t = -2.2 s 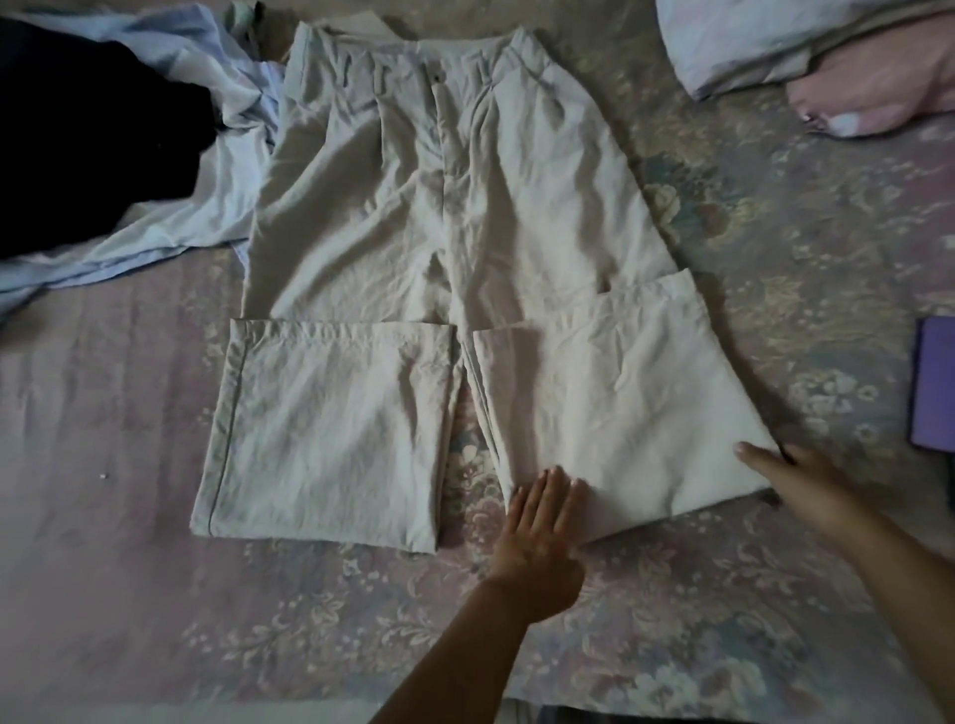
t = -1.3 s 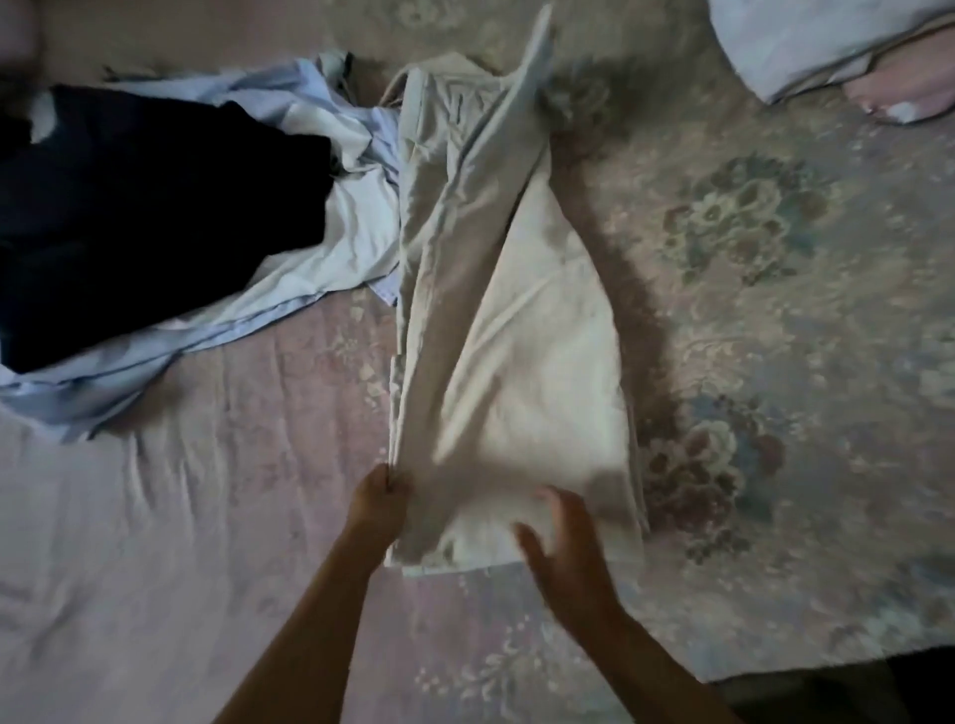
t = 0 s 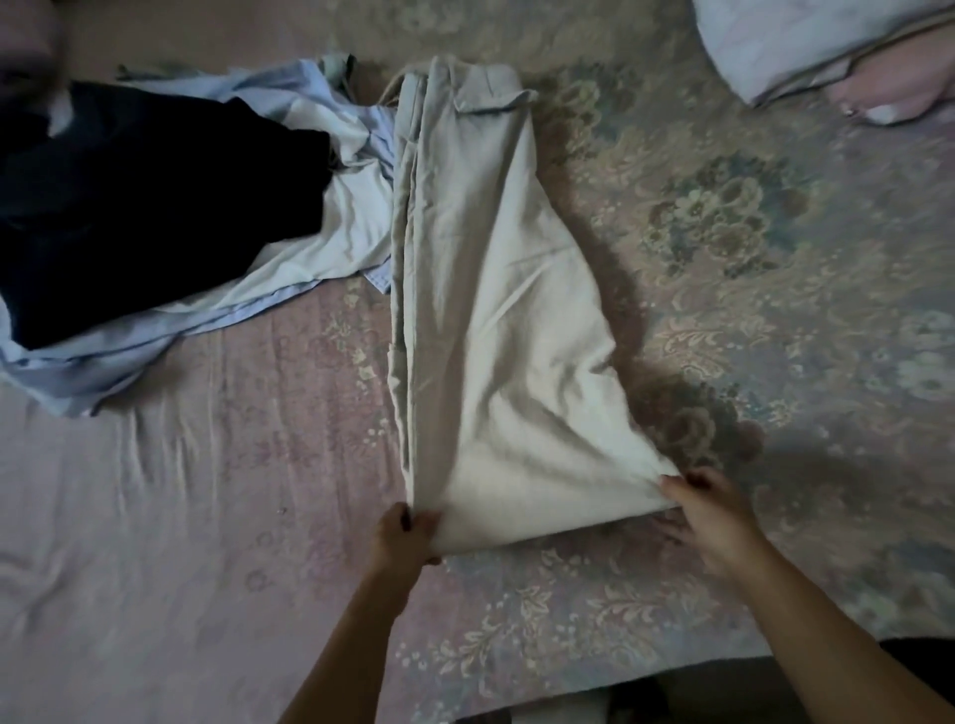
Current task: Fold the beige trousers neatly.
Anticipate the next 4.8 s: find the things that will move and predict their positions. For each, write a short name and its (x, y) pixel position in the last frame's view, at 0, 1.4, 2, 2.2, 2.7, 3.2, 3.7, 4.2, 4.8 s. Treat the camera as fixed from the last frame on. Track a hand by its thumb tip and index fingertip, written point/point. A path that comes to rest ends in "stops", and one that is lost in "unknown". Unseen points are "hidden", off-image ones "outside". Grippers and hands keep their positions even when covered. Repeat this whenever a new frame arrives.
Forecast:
beige trousers: (500, 328) (684, 392) (672, 386) (648, 367) (647, 376) (648, 359) (629, 369) (639, 371) outside
left hand: (436, 511)/(429, 521) (576, 433)/(573, 450) (497, 271)/(488, 283) (479, 193)/(472, 198) (475, 234)/(454, 244) (553, 333)/(531, 287) (749, 606)/(739, 562) (694, 609)/(682, 592) (877, 432)/(863, 404)
right hand: (657, 473)/(662, 479) (682, 644)/(683, 588) (553, 457)/(569, 393) (542, 420)/(557, 373) (538, 431)/(550, 378) (611, 465)/(605, 417) (822, 544)/(783, 509) (861, 527)/(834, 503) outside

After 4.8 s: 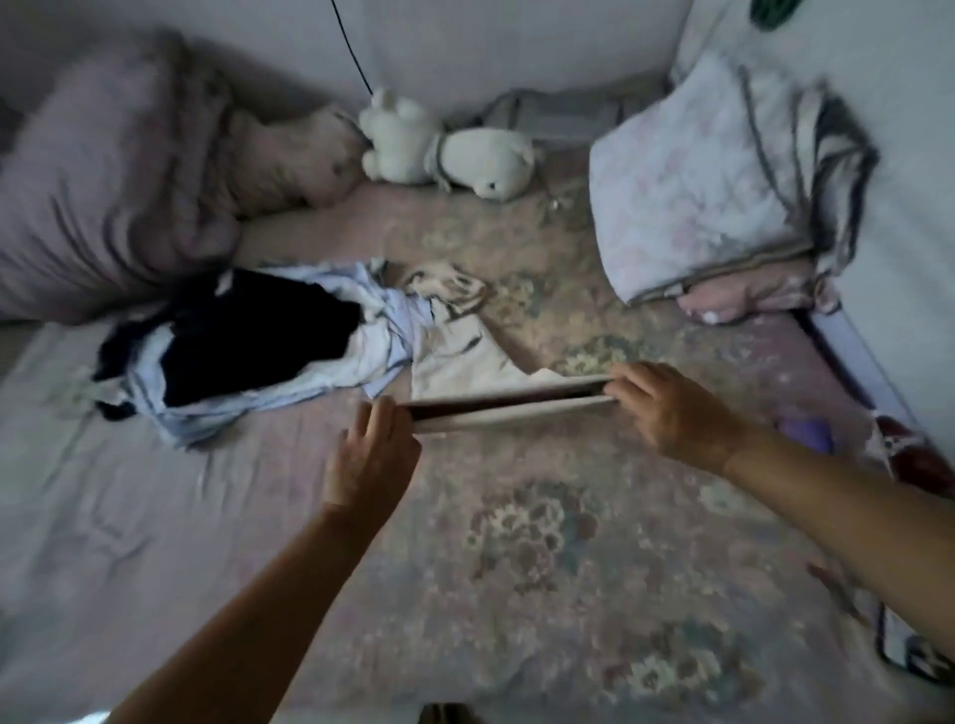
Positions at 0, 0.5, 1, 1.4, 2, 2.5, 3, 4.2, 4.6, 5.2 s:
beige trousers: (477, 381) (343, 115) (172, 67) (310, 81) (320, 12) (373, 75) outside (498, 539) (497, 501) (502, 478)
left hand: (400, 434)/(398, 426) outside outside outside outside outside outside (399, 698)/(411, 694) (417, 508)/(416, 489) (437, 484)/(433, 484)
right hand: (623, 397)/(606, 385) outside outside outside outside outside outside (632, 689)/(613, 702) (582, 502)/(583, 496) (565, 479)/(579, 491)

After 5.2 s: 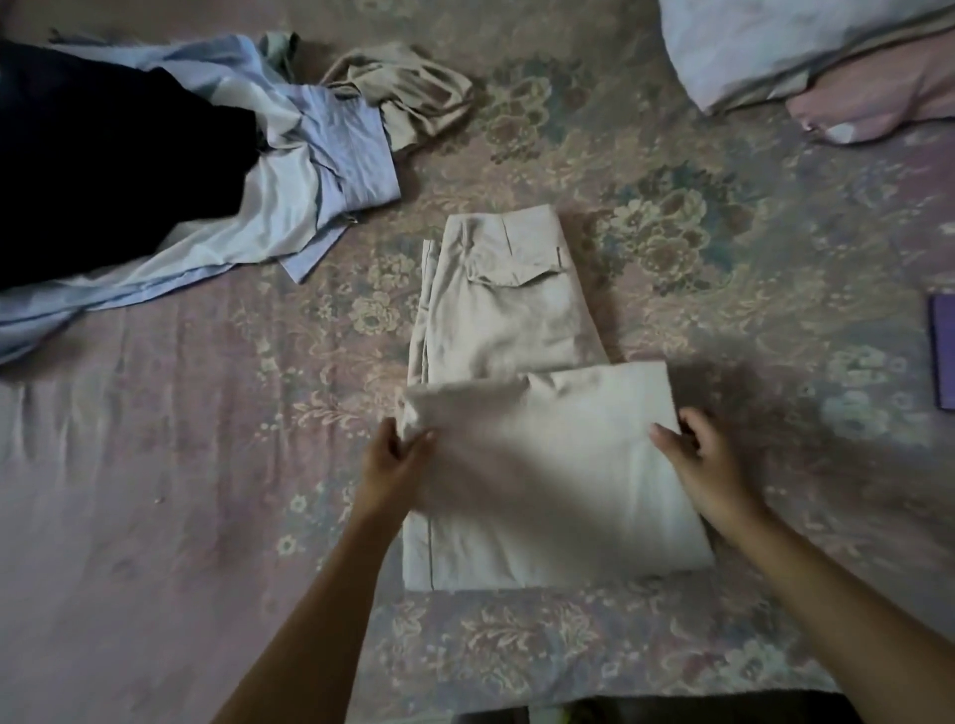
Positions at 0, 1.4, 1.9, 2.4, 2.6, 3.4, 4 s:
beige trousers: (537, 418) (529, 488) (500, 387) (522, 421) (515, 413) (522, 403) (278, 697)
left hand: (429, 432)/(421, 431) (477, 627)/(472, 621) (370, 336)/(384, 370) (396, 407)/(396, 427) (381, 406)/(385, 410) (493, 481)/(495, 442) outside
right hand: (645, 416)/(668, 435) (660, 619)/(663, 624) (595, 335)/(619, 319) (626, 414)/(620, 428) (628, 405)/(627, 421) (541, 478)/(533, 416) outside/(230, 682)

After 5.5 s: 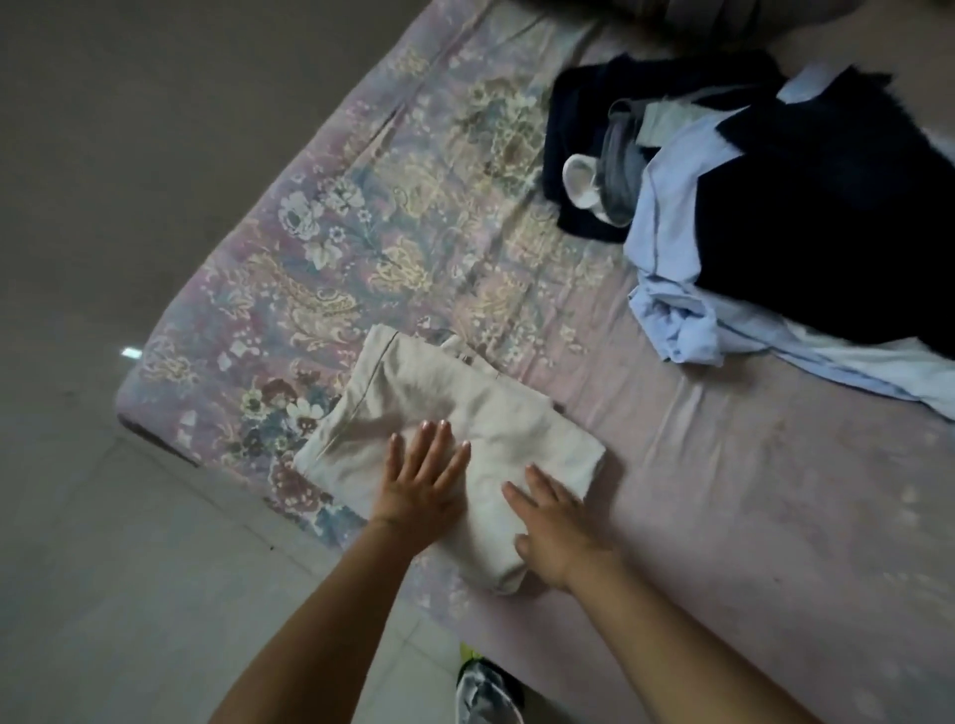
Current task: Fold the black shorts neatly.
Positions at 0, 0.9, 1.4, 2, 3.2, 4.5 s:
beige trousers: (455, 448) (545, 441) stops
black drawstring shorts: (836, 216) (836, 216) (818, 221) outside hidden hidden
left hand: (452, 508)/(448, 456) (750, 511)/(719, 427) (754, 495)/(706, 433) (949, 461)/(912, 387) unknown
right hand: (513, 530)/(500, 469) (858, 293)/(893, 233) (857, 248)/(834, 243) outside unknown

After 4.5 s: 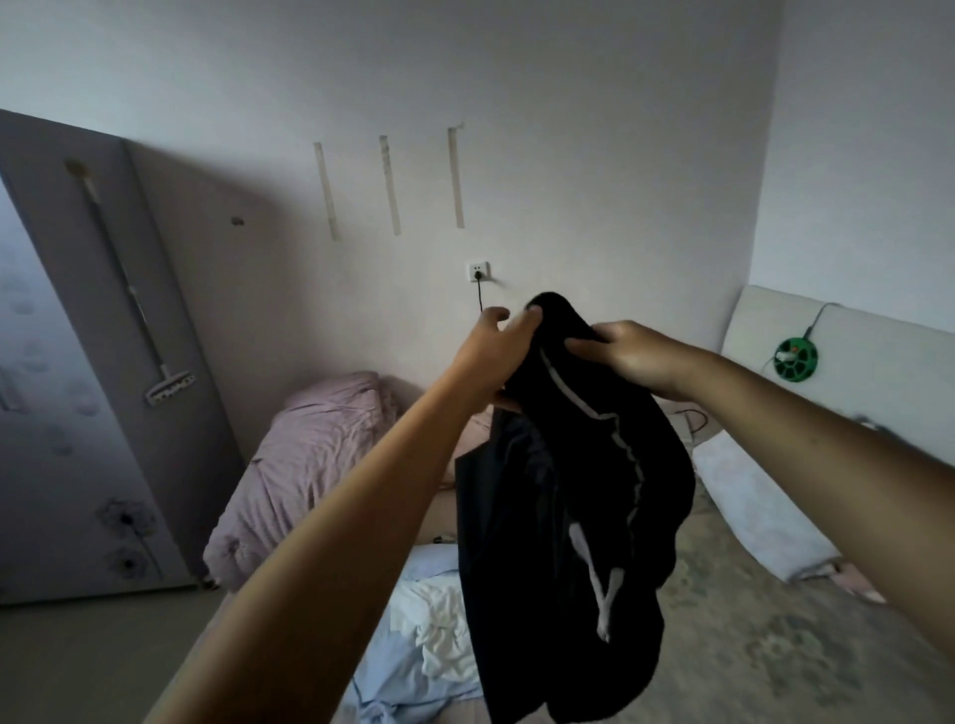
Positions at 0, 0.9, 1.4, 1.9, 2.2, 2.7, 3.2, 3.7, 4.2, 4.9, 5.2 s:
black drawstring shorts: (582, 515) (578, 535) (627, 542) (632, 535) (614, 587) (589, 547) (629, 560) (647, 565) (653, 586) (648, 615) (653, 620)
left hand: (534, 304)/(520, 321) (443, 419)/(461, 415) (524, 471)/(508, 445) (487, 435)/(478, 439) (483, 448)/(465, 456) (539, 438)/(529, 451) (560, 493)/(565, 470) (577, 494)/(568, 462) (583, 503)/(561, 488) (638, 557)/(630, 544) (623, 579)/(622, 572)
right hand: (561, 345)/(558, 355) (689, 416)/(695, 427) (725, 452)/(711, 429) (694, 410)/(690, 410) (667, 428)/(669, 447) (606, 432)/(600, 436) (610, 474)/(613, 451) (637, 469)/(627, 442) (661, 462)/(650, 448) (680, 550)/(689, 531) (678, 580)/(658, 564)

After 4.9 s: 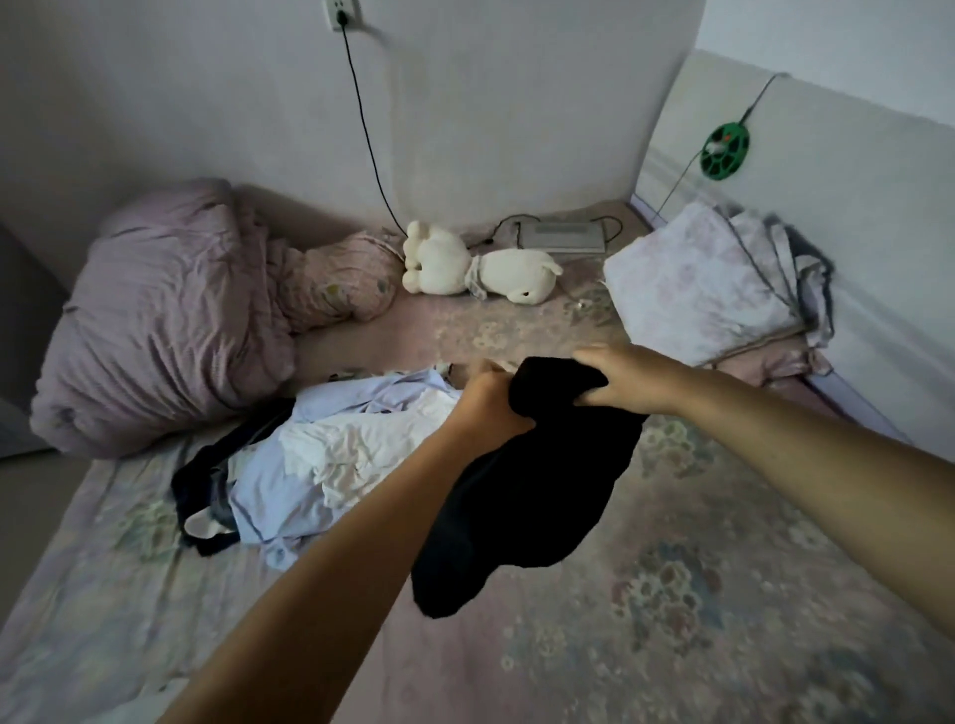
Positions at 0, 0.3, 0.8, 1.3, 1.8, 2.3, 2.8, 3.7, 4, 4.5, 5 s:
black drawstring shorts: (530, 478) (540, 459) (515, 507) (574, 538) (577, 544) (578, 536) (580, 543) (584, 542) (582, 547) (554, 538) (557, 527)
left hand: (524, 412)/(517, 397) (513, 422)/(513, 414) (579, 516)/(578, 522) (584, 584)/(559, 563) (565, 604)/(549, 571) (527, 630)/(521, 613) (521, 605)/(508, 608) (614, 509)/(600, 479) (588, 487)/(579, 484) (558, 578)/(552, 542) (539, 612)/(534, 580)
right hand: (574, 399)/(587, 381) (572, 413)/(553, 399) (606, 461)/(573, 469) (665, 517)/(638, 519) (603, 572)/(593, 549) (612, 592)/(600, 584) (604, 561)/(605, 544) (561, 594)/(550, 584) (577, 615)/(564, 610) (632, 586)/(600, 578) (610, 570)/(624, 579)

